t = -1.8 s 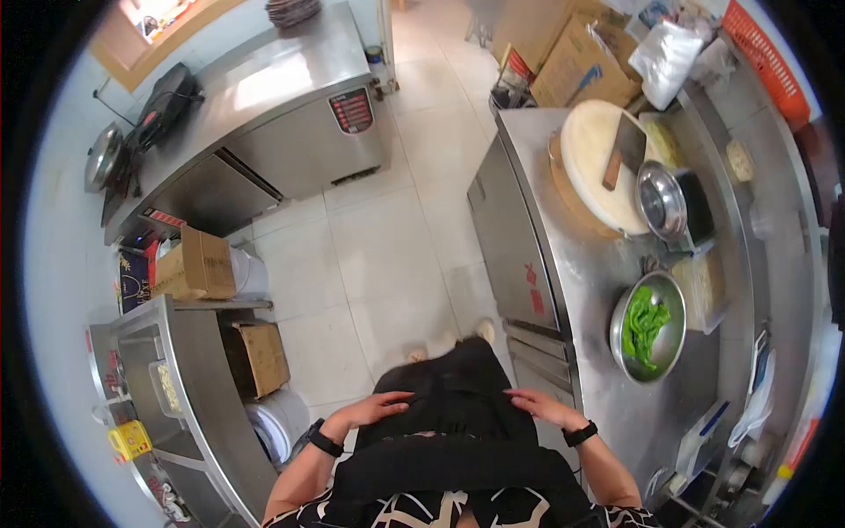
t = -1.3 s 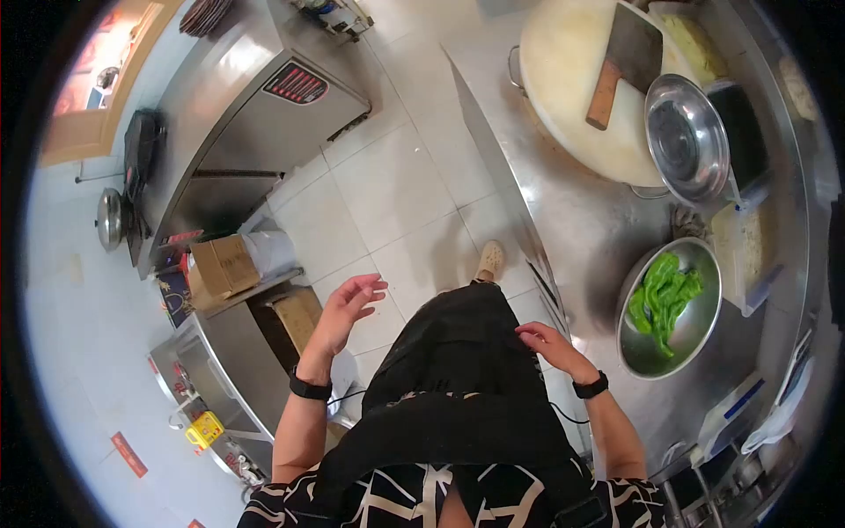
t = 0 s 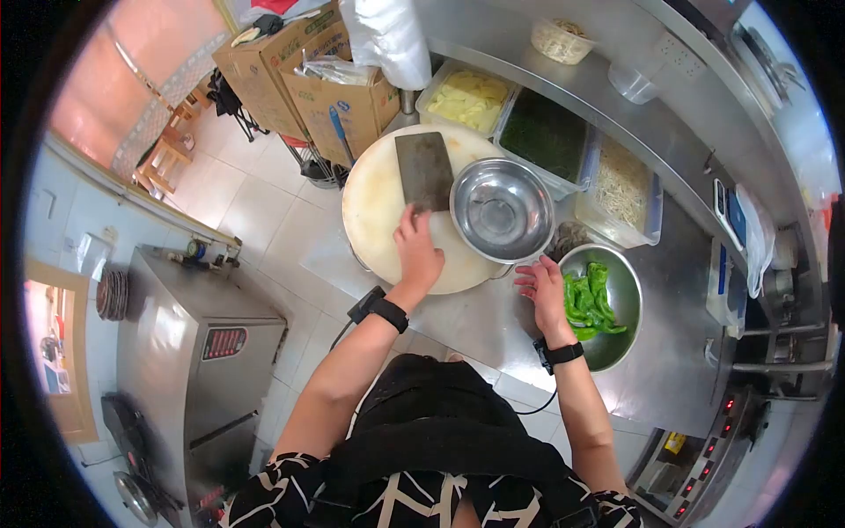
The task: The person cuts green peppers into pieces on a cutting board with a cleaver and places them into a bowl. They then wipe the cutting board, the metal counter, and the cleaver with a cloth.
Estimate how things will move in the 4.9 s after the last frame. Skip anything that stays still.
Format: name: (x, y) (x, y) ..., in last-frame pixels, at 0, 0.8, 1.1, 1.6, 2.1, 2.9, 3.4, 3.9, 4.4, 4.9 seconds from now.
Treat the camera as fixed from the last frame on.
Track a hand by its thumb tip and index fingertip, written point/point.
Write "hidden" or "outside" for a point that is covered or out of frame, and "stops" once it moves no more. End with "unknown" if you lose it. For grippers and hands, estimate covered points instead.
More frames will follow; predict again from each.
cleaver with wooden handle: (424, 176) (401, 163) (417, 179) (422, 176) (422, 176) (422, 176) (422, 176) (471, 196) (525, 235) (473, 248)
small steel bowl: (502, 210) (502, 210) (502, 210) (502, 210) (502, 210) (552, 237) (563, 295) stops
green pepper: (598, 284) (602, 281) (600, 283) (630, 262) (409, 247) (400, 194) (408, 186) (407, 205) (438, 195) (440, 214)
left hand: (432, 247)/(429, 214) (386, 223)/(389, 191) (402, 231)/(394, 208) (297, 296)/(296, 284) (423, 264)/(413, 246) (404, 214)/(395, 201) (402, 217)/(398, 182) (393, 227)/(410, 208) (421, 225)/(431, 193) (432, 246)/(433, 220)
right hand: (536, 263)/(538, 257) (596, 310)/(601, 300) (598, 311)/(611, 299) (621, 288)/(620, 283) (506, 302)/(510, 289) (569, 277)/(566, 271) (496, 271)/(502, 250) (478, 262)/(487, 228) (516, 309)/(532, 295) (490, 317)/(497, 291)

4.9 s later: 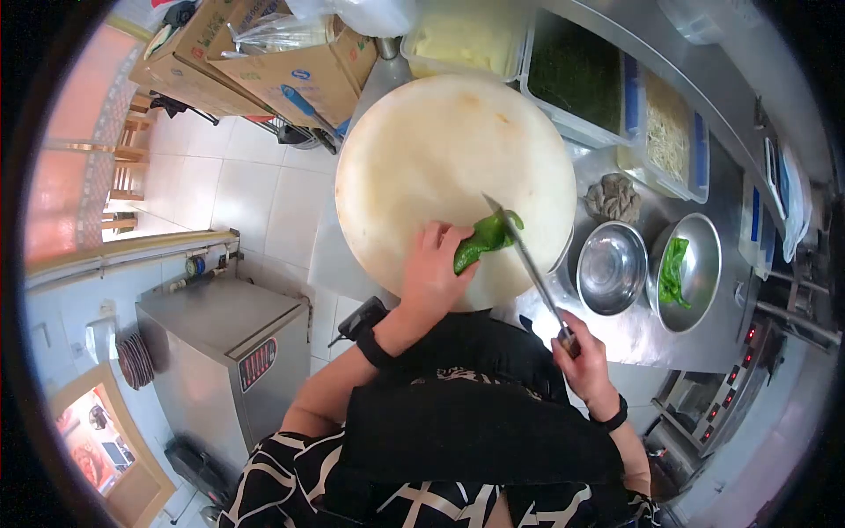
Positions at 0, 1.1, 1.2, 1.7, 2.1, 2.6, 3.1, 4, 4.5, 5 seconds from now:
cleaver with wooden handle: (526, 261) (530, 240) (511, 251) (499, 265) (488, 252) (479, 239) (480, 229) (517, 265) (482, 257) (464, 261)
green pepper: (483, 239) (466, 240) (467, 243) (474, 242) (464, 239) (479, 236) (497, 234) (481, 260) (465, 265) (466, 255)
left hand: (473, 263)/(468, 232) (445, 273)/(470, 253) (444, 274)/(468, 257) (455, 273)/(474, 258) (455, 271)/(472, 256) (456, 259)/(472, 246) (468, 260)/(482, 245) (439, 281)/(456, 264) (426, 290)/(427, 275) (436, 299)/(432, 284)
right hand: (552, 345)/(559, 314) (561, 329)/(566, 301) (550, 342)/(554, 310) (541, 351)/(544, 321) (526, 336)/(528, 307) (517, 319)/(521, 288) (514, 312)/(520, 280) (560, 347)/(564, 319) (526, 322)/(529, 299) (510, 331)/(512, 307)

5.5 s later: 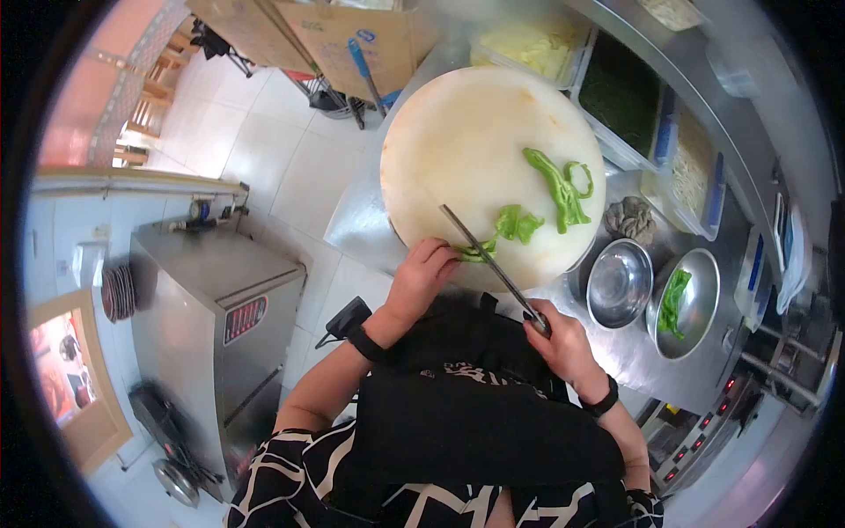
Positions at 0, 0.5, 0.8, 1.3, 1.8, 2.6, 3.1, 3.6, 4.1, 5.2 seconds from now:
cleaver with wooden handle: (487, 259) (608, 318) (623, 334) (648, 348) (617, 306) (513, 254) (513, 247) (501, 219) (493, 243) (491, 214)
green pepper: (481, 247) (502, 238) (471, 247) (622, 280) stops
green pepper half: (558, 189) (558, 189) (558, 189) (558, 189) (509, 216) (481, 242) (477, 240) (475, 219) (471, 228) (467, 234)
left hand: (455, 268)/(456, 254) (517, 257)/(529, 230) (503, 260)/(509, 250) (639, 285)/(659, 260) (483, 217)/(486, 192) (448, 254)/(445, 240) (461, 263)/(456, 253) (447, 255)/(450, 244) (442, 249)/(444, 237) (454, 248)/(454, 240)
right hand: (527, 327)/(532, 305) (592, 374)/(594, 369) (604, 382)/(605, 382) (624, 389)/(623, 389) (607, 365)/(613, 356) (551, 321)/(556, 300) (541, 329)/(550, 309) (532, 294)/(540, 279) (541, 309)/(548, 289) (523, 287)/(534, 275)

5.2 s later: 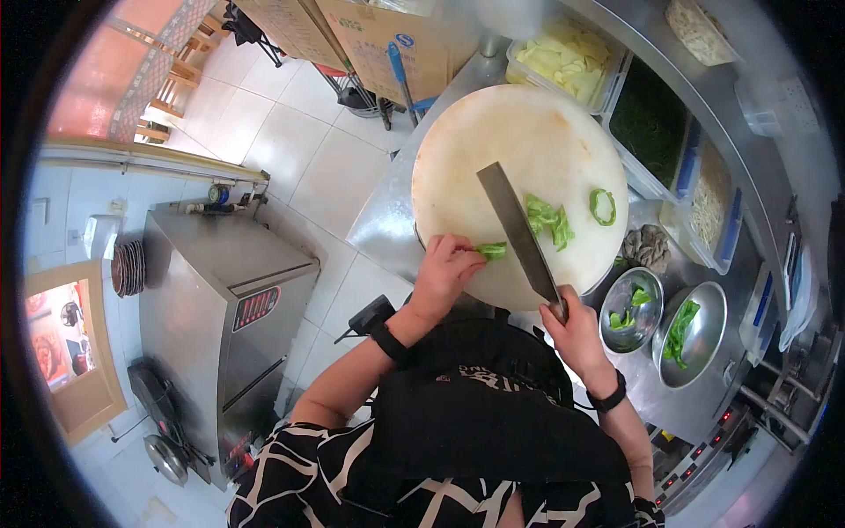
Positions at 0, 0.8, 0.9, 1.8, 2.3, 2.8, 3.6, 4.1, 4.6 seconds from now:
cleaver with wooden handle: (518, 235) (611, 305) (615, 322) (646, 379) (638, 403) (652, 408) (657, 401) (664, 399) (664, 399)
green pepper half: (491, 251) (551, 224) (549, 224) (637, 306) (645, 316) (645, 316) (645, 316) hidden hidden
green pepper ring: (602, 206) (602, 206) (602, 206) (602, 206) (602, 208) (624, 301) hidden hidden hidden
left hand: (479, 264)/(480, 257) (554, 260)/(569, 226) (556, 260)/(574, 233) (652, 323)/(653, 308) (592, 235)/(615, 214) (619, 311)/(623, 294) (547, 291)/(564, 250) (591, 330)/(596, 324) (577, 287)/(595, 277)
right hand: (542, 309)/(553, 298) (599, 368)/(602, 360) (600, 378)/(602, 375) (627, 416)/(623, 416) (614, 433)/(610, 433) (628, 431)/(621, 431) (647, 405)/(657, 405) (617, 325)/(620, 313) (633, 259)/(633, 252)

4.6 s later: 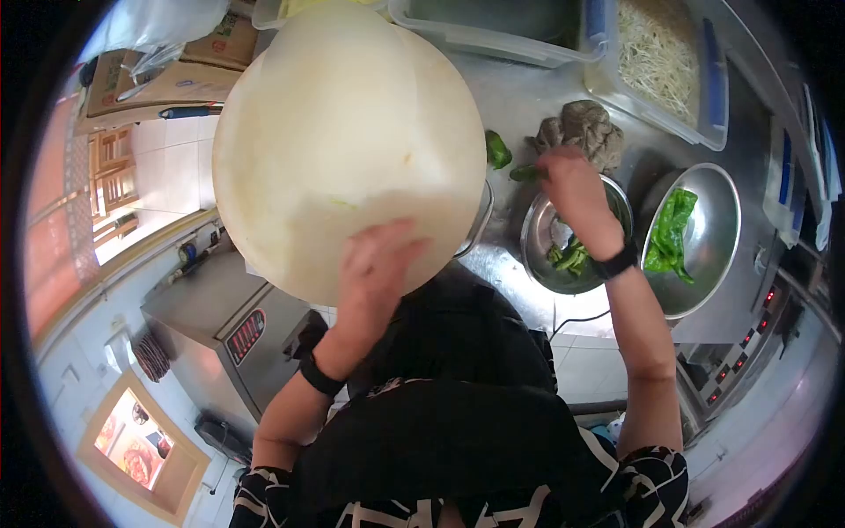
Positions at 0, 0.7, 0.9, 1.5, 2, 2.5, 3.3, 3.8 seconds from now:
cleaver with wooden handle: (671, 325) (671, 325) (671, 325) (671, 325) (671, 325) (671, 325) (657, 372) (392, 266)
green pepper: hidden hidden hidden (649, 244) (657, 291) (388, 252) (326, 255) (320, 241)
small dark green pepper scrap: (526, 173) (508, 144) hidden hidden hidden hidden hidden hidden
left hand: (416, 268)/(432, 249) (348, 222)/(350, 209) (353, 217)/(357, 205) (480, 273)/(492, 259) (574, 330)/(595, 280) (408, 285)/(380, 238) (303, 292)/(301, 284) (345, 285)/(353, 274)
right hand: (543, 170)/(540, 158) (511, 166)/(509, 151) (541, 212)/(548, 199) (649, 260)/(661, 241) (651, 315)/(678, 274) (627, 298)/(643, 286) (605, 405)/(620, 404) (449, 354)/(454, 346)

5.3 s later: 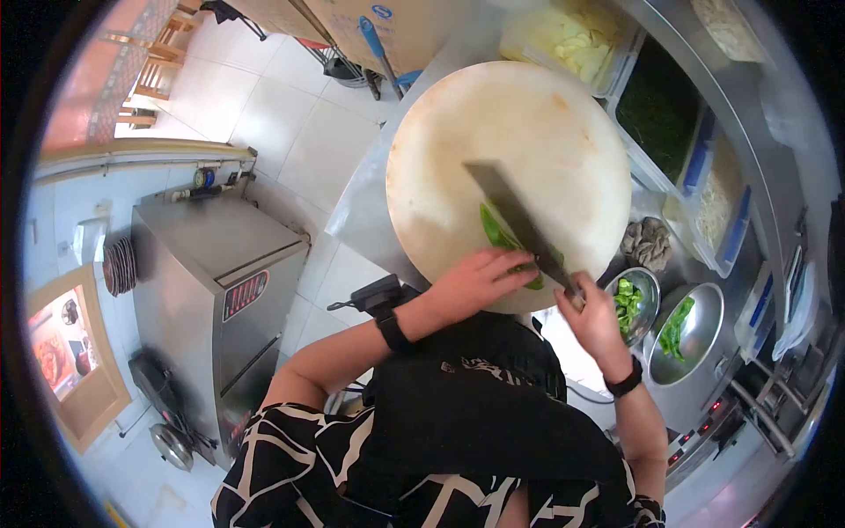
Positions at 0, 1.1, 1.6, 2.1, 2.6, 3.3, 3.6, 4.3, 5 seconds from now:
cleaver with wooden handle: (518, 222) (537, 261) (521, 263) (505, 294) (508, 303) (635, 389) (626, 389) (637, 371) (586, 290)
green pepper: (508, 242) (509, 270) (505, 261) (499, 272) (499, 272) (557, 235) (595, 263) (610, 285) (610, 285)
green pepper half: hidden (582, 191) (582, 191) (582, 191) (582, 191) (582, 191) (582, 191) (562, 212) (539, 255)
left hand: (505, 287)/(529, 272) (477, 296)/(501, 283) (493, 296)/(503, 279) (468, 294)/(480, 282) (473, 296)/(478, 288) (563, 271)/(582, 256) (603, 285)/(613, 280) (545, 207)/(566, 202) (503, 254)/(525, 250)
right hand: (556, 294)/(570, 281) (561, 332)/(570, 316) (537, 337)/(549, 325) (549, 360)/(557, 343) (542, 370)/(553, 354) (603, 421)/(604, 423) (599, 421)/(601, 421) (604, 412)/(606, 413) (597, 362)/(608, 348)

